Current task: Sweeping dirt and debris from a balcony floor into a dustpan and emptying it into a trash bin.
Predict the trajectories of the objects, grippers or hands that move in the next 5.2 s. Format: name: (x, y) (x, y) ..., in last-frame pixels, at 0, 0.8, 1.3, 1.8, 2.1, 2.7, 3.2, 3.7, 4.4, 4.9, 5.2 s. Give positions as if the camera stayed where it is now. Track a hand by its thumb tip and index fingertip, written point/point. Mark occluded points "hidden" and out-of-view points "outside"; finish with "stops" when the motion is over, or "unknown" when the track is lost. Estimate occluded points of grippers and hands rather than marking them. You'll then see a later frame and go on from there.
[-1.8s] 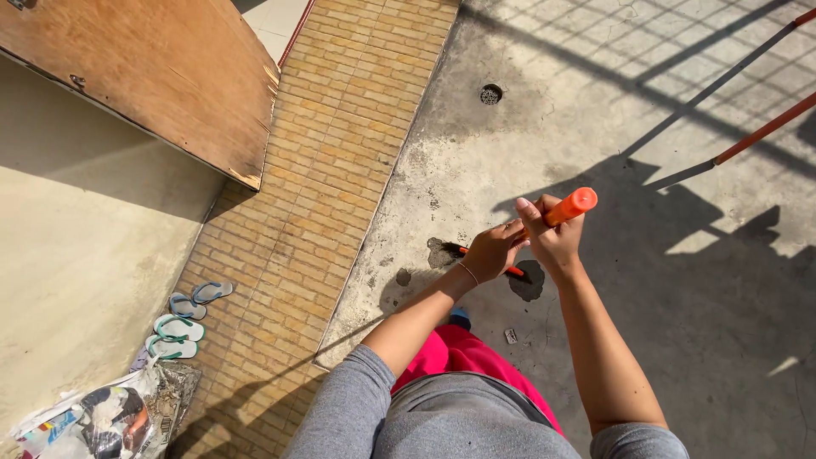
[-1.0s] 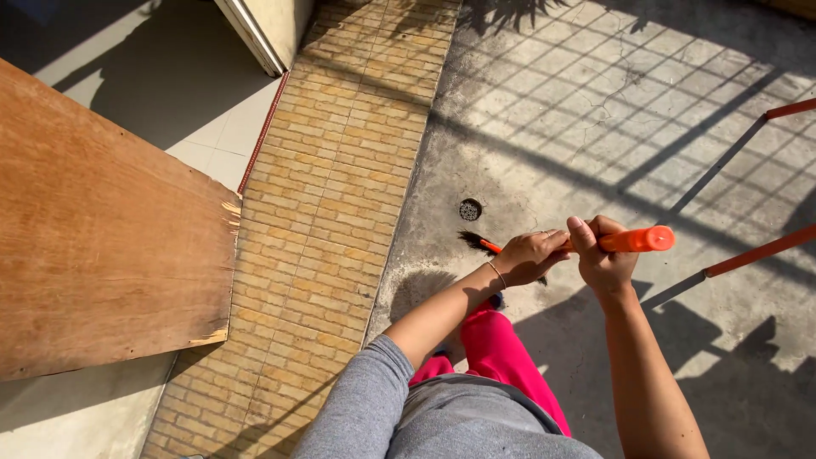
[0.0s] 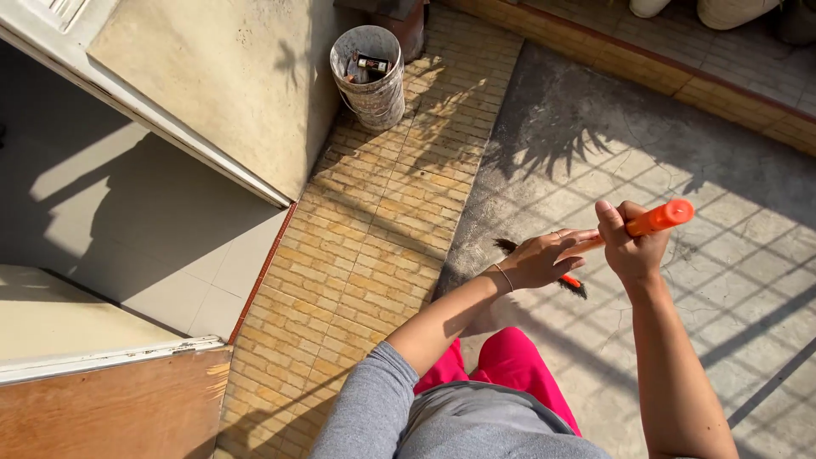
orange broom with black bristles: (581, 246) outside outside outside outside outside outside outside (583, 115) (607, 276) (569, 410)
metal dustpan with long handle: hidden outside outside outside outside outside outside (573, 32) (582, 174) (605, 305) (609, 397)
left hand: (582, 262)/(594, 233) outside outside outside outside outside outside outside (700, 97)/(683, 92) (704, 298)/(707, 281) (712, 420)/(714, 401)
right hand: (602, 203)/(615, 236) outside outside outside outside outside outside outside (611, 123)/(577, 124) (614, 298)/(582, 280) (566, 454)/(543, 428)

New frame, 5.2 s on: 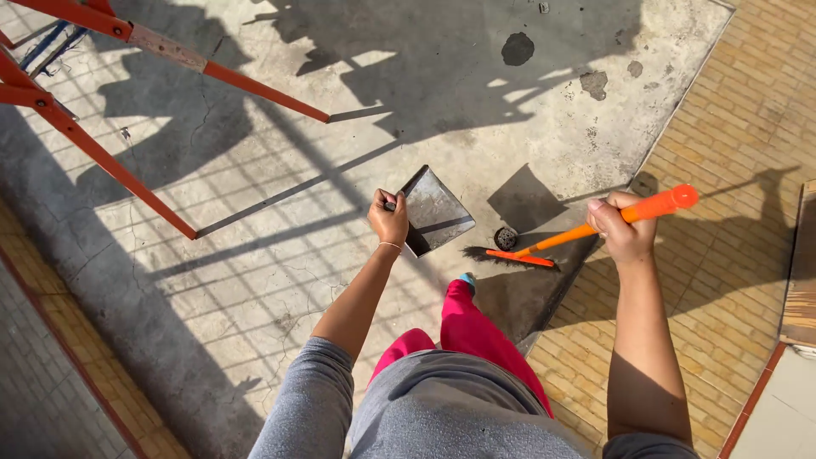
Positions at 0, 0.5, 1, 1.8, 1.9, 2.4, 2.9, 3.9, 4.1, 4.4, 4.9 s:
orange broom with black bristles: (576, 233) (644, 48) outside outside outside outside outside outside outside outside outside
metal dustpan with long handle: (432, 212) (484, 130) (508, 52) (507, 3) outside (490, 5) (490, 19) (486, 25) (485, 30) (487, 24) (485, 43)
small white scrap of packaging: (544, 8) (544, 8) (544, 8) (544, 8) (544, 8) (544, 8) (544, 8) (544, 8) (515, 8) (505, 18) (505, 18)
left hand: (399, 191)/(391, 205) (455, 76)/(448, 88) outside/(495, 5) outside outside outside outside outside outside outside (513, 2)/(515, 5)
right hand: (599, 200)/(618, 224) outside/(700, 16) outside outside outside outside outside outside outside outside outside

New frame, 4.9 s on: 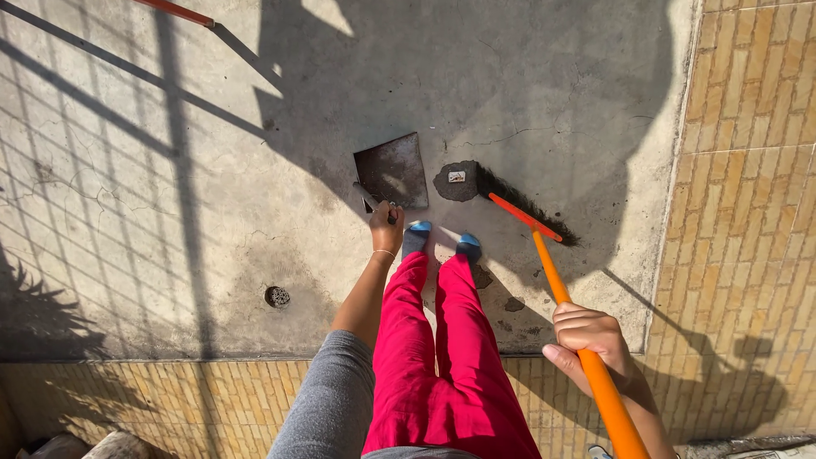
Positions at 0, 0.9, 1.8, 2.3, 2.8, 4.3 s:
orange broom with black bristles: (561, 293) (566, 255) (562, 270) (531, 262) (608, 215) (521, 179)
metal dustpan with long handle: (390, 173) (383, 175) (378, 182) (374, 182) (378, 181) (394, 173)
small white scrap of packaging: (456, 176) (456, 176) (456, 176) (456, 176) (456, 176) (408, 167)
left hand: (399, 206)/(390, 216) (391, 218)/(383, 223) (388, 228)/(380, 231) (389, 222)/(380, 229) (388, 219)/(379, 227) (384, 203)/(377, 216)
right hand: (541, 348)/(582, 354) (568, 299)/(599, 313) (668, 361)/(702, 375) (666, 313)/(657, 331) (811, 306)/(812, 334) (515, 239)/(544, 248)

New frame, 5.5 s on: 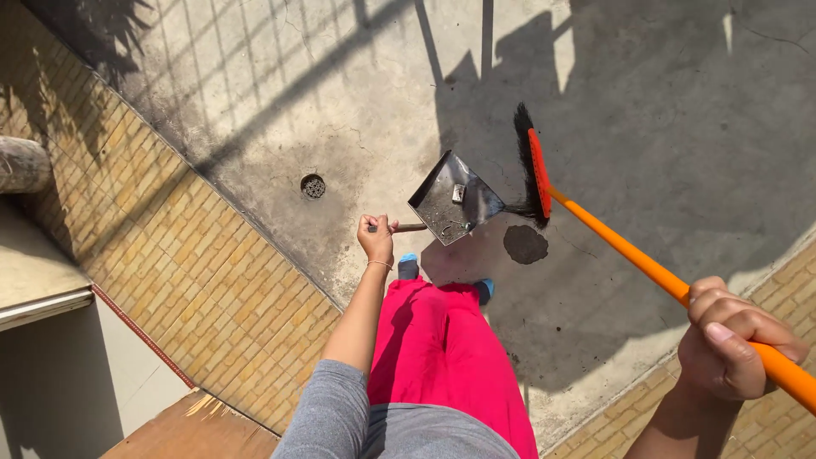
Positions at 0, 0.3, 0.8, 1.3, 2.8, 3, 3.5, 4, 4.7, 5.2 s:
orange broom with black bristles: (631, 252) (483, 207) (195, 158) outside outside outside outside outside outside outside
metal dustpan with long handle: (453, 199) (386, 194) (236, 198) (102, 205) outside outside outside outside outside (3, 201)
small white scrap of packaging: (458, 194) (364, 190) (171, 210) outside outside hidden hidden hidden hidden hidden
left hand: (384, 213)/(376, 222) (299, 236)/(296, 247) (153, 272)/(157, 283) (8, 282)/(13, 291) outside outside outside outside outside outside
right hand: (715, 337)/(727, 355) (540, 238)/(561, 260) (224, 118)/(256, 128) outside outside outside outside outside outside outside

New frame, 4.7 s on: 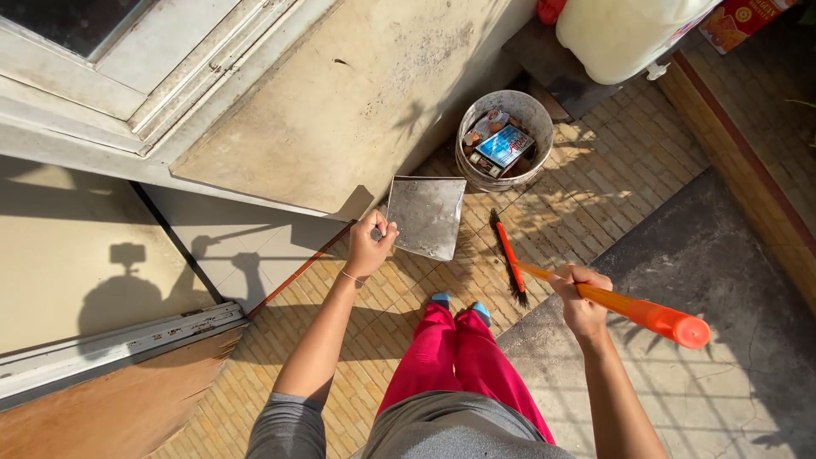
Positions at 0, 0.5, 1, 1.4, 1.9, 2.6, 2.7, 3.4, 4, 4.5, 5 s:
orange broom with black bristles: (551, 277) (508, 259) (506, 256) (507, 257) (538, 258) (465, 288) (418, 300) (153, 324) (15, 217) outside outside
metal dustpan with long handle: (425, 217) (433, 233) (439, 187) (440, 192) (433, 194) (433, 194) (433, 194) (433, 194) hidden hidden hidden
left hand: (395, 223)/(382, 233) (430, 207)/(415, 202) (438, 188)/(427, 185) (431, 196)/(427, 192) (478, 272)/(478, 257) (468, 292)/(470, 284) (424, 306)/(432, 288) (194, 310)/(182, 297) (54, 211)/(51, 210) outside outside
right hand: (554, 279)/(570, 294) (507, 262)/(512, 276) (508, 270)/(518, 286) (510, 271)/(517, 287) (535, 251)/(538, 268) (444, 292)/(457, 298) (396, 313)/(413, 310) (88, 353)/(103, 335) outside outside outside

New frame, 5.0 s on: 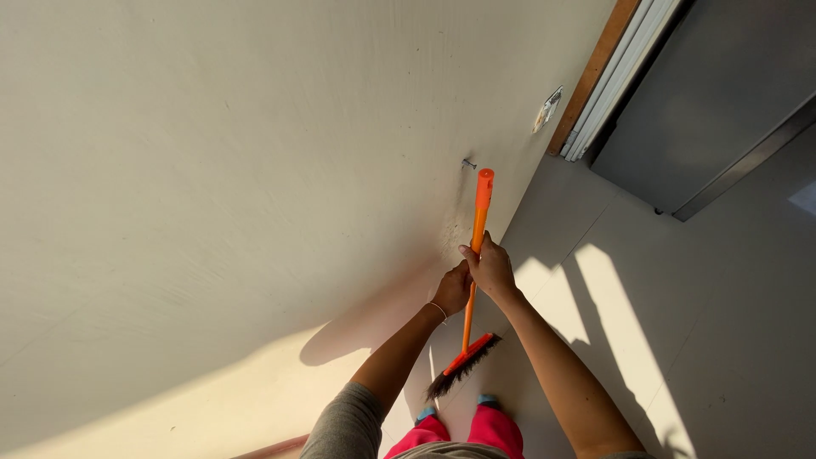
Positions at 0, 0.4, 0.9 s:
orange broom with black bristles: (474, 261) (459, 245) (452, 244)
left hand: (475, 271)/(477, 262) (459, 263)/(459, 250) (452, 261)/(444, 254)
right hand: (459, 245)/(474, 247) (445, 235)/(460, 233) (439, 240)/(451, 233)

